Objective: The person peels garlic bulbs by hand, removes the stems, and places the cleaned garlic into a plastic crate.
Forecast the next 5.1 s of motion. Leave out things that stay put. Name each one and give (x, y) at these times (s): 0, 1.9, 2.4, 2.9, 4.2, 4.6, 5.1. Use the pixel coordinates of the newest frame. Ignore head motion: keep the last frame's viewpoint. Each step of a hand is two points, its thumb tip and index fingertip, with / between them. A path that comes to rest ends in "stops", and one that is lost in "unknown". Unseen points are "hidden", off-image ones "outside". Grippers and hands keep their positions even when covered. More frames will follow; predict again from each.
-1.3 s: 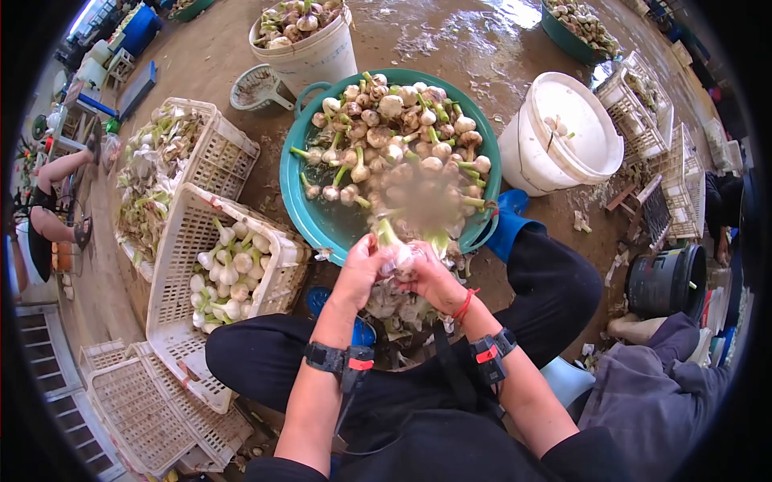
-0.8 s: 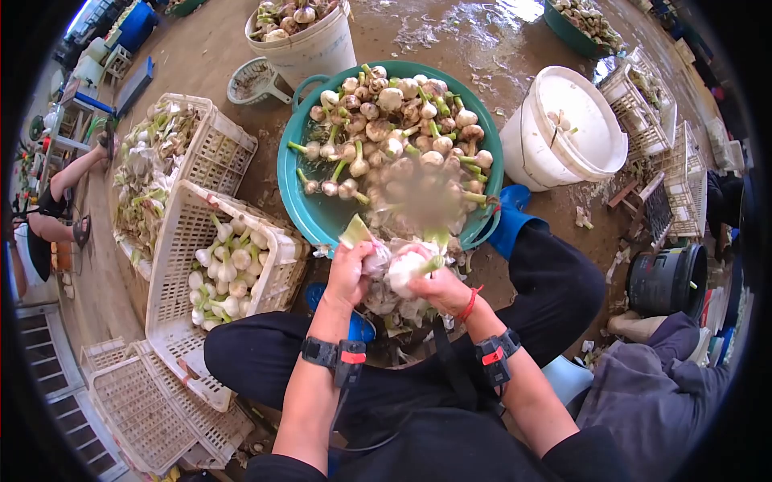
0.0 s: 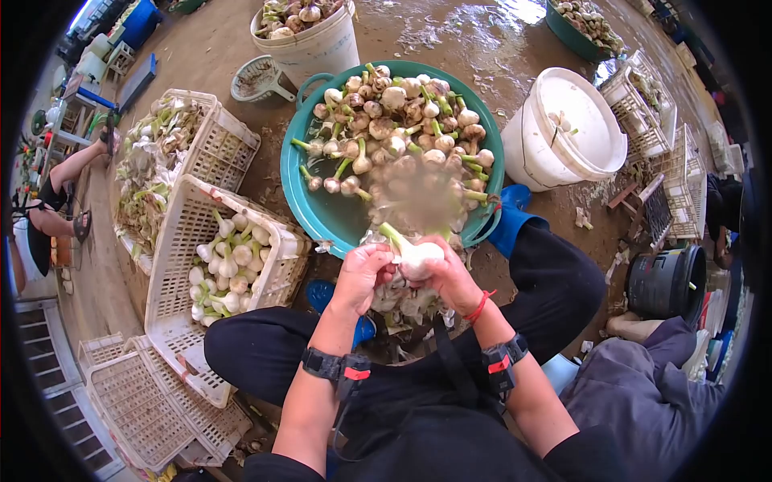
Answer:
garlic bulb with green stem: (420, 260) (419, 213) hidden hidden hidden hidden hidden
garlic bulb with green stem: hidden hidden (384, 208) (409, 245) (424, 247) (434, 254) (560, 117)
left hand: (389, 249)/(392, 253) (405, 262)/(405, 252) (374, 199)/(366, 202) (402, 230)/(407, 230) (414, 258)/(412, 253) (418, 280)/(418, 279) (359, 213)/(351, 191)
right hand: (414, 273)/(413, 248) (417, 206)/(405, 206) (381, 216)/(392, 193) (402, 249)/(409, 227) (421, 257)/(425, 238) (455, 240)/(437, 233) (558, 145)/(534, 130)

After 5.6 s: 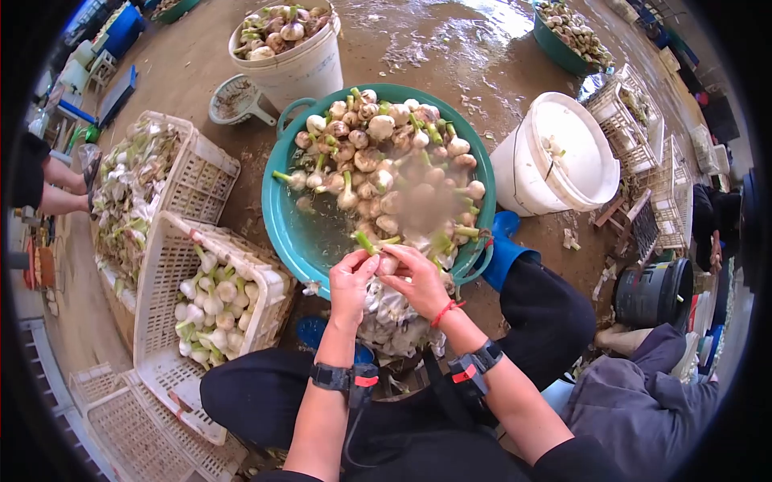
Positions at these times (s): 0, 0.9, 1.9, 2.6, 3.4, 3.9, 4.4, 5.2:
garlic bulb with green stem: (385, 264) (407, 315) (409, 263) hidden hidden hidden hidden hidden
garlic bulb with green stem: (304, 205) (304, 205) (304, 205) (367, 230) (408, 310) (413, 301) (406, 263) (546, 144)
left hand: (376, 257)/(379, 250) (391, 294)/(388, 291) (402, 260)/(400, 260) (358, 229)/(365, 220) (394, 292)/(390, 290) (396, 291)/(387, 294) (390, 267)/(389, 260) (351, 195)/(342, 194)
right hand: (384, 277)/(386, 246) (405, 324)/(401, 299) (409, 254)/(410, 240) (380, 247)/(384, 222) (414, 290)/(396, 280) (419, 287)/(404, 270) (416, 267)/(414, 255) (486, 197)/(483, 186)

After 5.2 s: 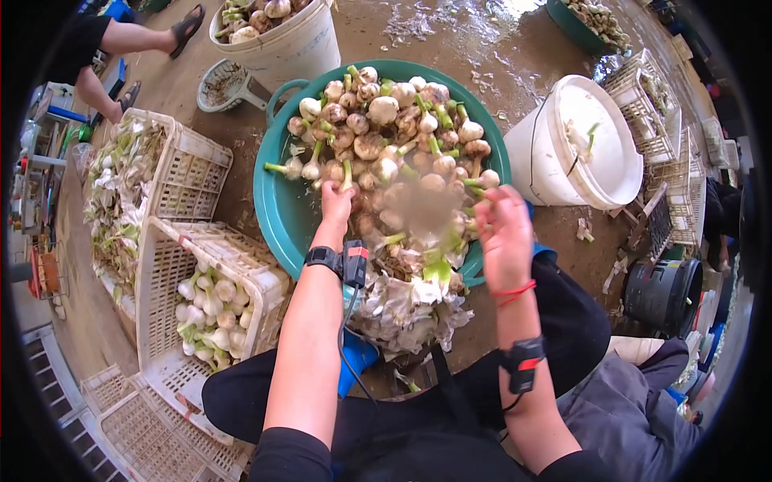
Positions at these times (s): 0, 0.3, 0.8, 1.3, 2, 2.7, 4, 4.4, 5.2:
garlic bulb with long green stem: (346, 188) (393, 250) (407, 300) (420, 329) (435, 295) (425, 320) (637, 157) hidden hidden
garlic bulb with green stem: hidden hidden hidden hidden hidden hidden hidden (342, 258) (409, 330)
left hand: (350, 188)/(341, 186) (381, 248)/(386, 235) (380, 293)/(385, 298) (401, 332)/(394, 336) (415, 329)/(414, 318) (399, 326)/(400, 322) (370, 223)/(358, 210) (347, 249)/(345, 245) (386, 331)/(392, 330)
right hand: (507, 203)/(503, 188) (391, 270)/(393, 233) (406, 322)/(405, 285) (406, 338)/(403, 308) (453, 293)/(442, 266) (436, 325)/(433, 315) (594, 202)/(577, 189) (404, 262)/(405, 242) (412, 332)/(402, 309)

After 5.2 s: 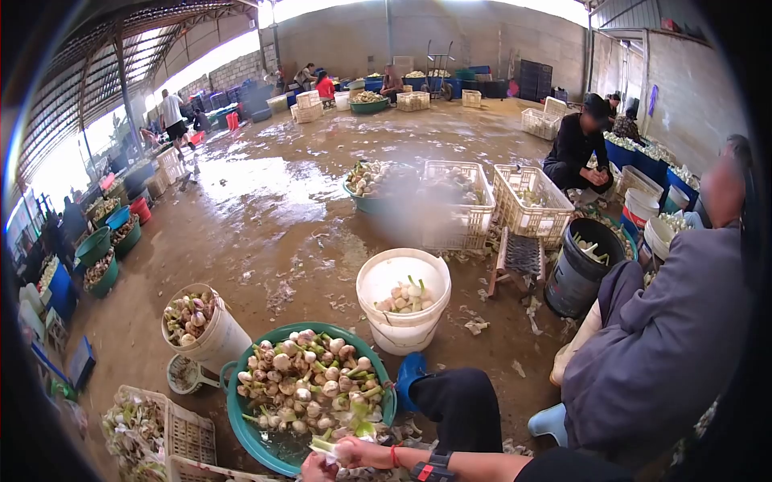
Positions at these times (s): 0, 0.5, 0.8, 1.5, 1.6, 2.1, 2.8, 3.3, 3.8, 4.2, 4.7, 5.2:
garlic bulb with green stem: (339, 453) (344, 454) (344, 453) (362, 393) (374, 332) hidden hidden hidden hidden hidden hidden hidden
garlic bulb with green stem: hidden hidden hidden hidden hidden (330, 439) (362, 449) (346, 458) (345, 456) (344, 461) (362, 428) (368, 303)
left hand: (323, 457)/(326, 455) (329, 456)/(329, 451) (331, 451)/(326, 446) (328, 448)/(312, 437) (327, 446)/(311, 439) (329, 443)/(320, 440) (334, 460)/(331, 461) (337, 455)/(340, 458) (336, 457)/(333, 455) (324, 467)/(326, 459) (377, 474)/(369, 469) (334, 435)/(313, 432)
right hand: (337, 451)/(334, 447) (343, 459)/(337, 450) (342, 456)/(335, 451) (371, 376)/(356, 384) (386, 328)/(368, 335) (334, 440)/(336, 430) (355, 461)/(357, 448) (346, 468)/(339, 449) (347, 444)/(342, 467) (341, 464)/(335, 455) (362, 414)/(350, 420) (381, 333)/(373, 348)

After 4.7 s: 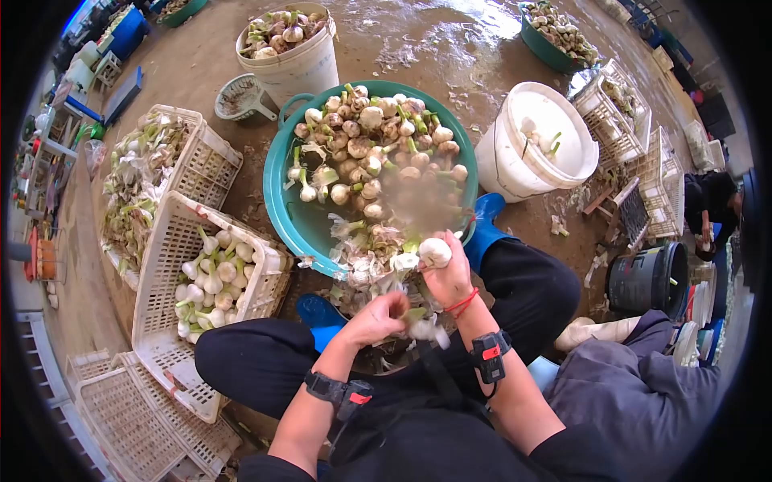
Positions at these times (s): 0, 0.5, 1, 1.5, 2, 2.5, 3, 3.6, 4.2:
garlic bulb with green stem: (434, 253) (549, 123) hidden hidden hidden hidden hidden hidden hidden
round white garlic bulb: hidden (363, 228) (376, 268) (386, 260) (396, 252) (399, 268) (404, 266) (424, 262) hidden
garlic bulb with green stem: hidden hidden hidden (324, 222) (324, 222) (324, 222) (324, 222) (324, 222) (348, 221)
left hand: (409, 319)/(404, 307) (376, 233)/(354, 215) (402, 289)/(402, 281) (370, 268)/(369, 257) (385, 248)/(385, 249) (383, 263)/(384, 262) (385, 278)/(374, 273) (400, 286)/(392, 285) (340, 227)/(335, 222)
right hand: (447, 235)/(428, 234) (534, 162)/(519, 172) (402, 276)/(410, 261) (385, 270)/(391, 259) (384, 267)/(392, 240) (408, 259)/(394, 258) (400, 279)/(399, 263) (432, 247)/(413, 249) (391, 238)/(397, 209)

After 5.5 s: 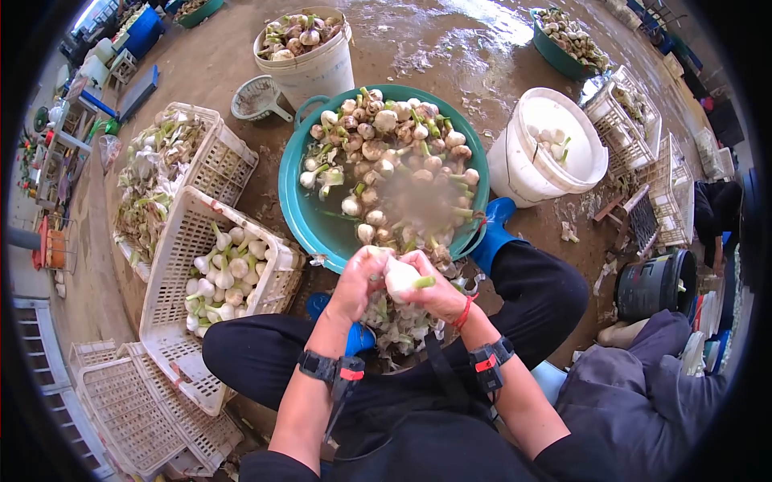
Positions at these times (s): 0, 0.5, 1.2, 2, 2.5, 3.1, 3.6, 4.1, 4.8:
garlic bulb with green stem: (402, 280) (408, 250) hidden hidden hidden hidden hidden hidden hidden
garlic bulb with long green stem: (365, 233) (365, 233) (388, 247) (410, 269) (434, 242) (542, 128) hidden hidden hidden
garlic bulb with green stem: (351, 206) (351, 206) (351, 206) (351, 206) (351, 206) (342, 189) (398, 228) (408, 255) (409, 257)
left hand: (380, 257)/(375, 246) (414, 270)/(404, 249) (374, 239)/(375, 234) (369, 267)/(380, 240) (403, 312)/(405, 300) (356, 207)/(345, 194) (387, 229)/(388, 223) (394, 248)/(393, 246) (386, 246)/(377, 252)
right hand: (400, 286)/(395, 272) (429, 233)/(409, 239) (387, 263)/(387, 232) (409, 266)/(402, 250) (442, 224)/(435, 226) (539, 157)/(510, 141) (390, 247)/(395, 213) (404, 259)/(399, 248) (408, 255)/(396, 242)

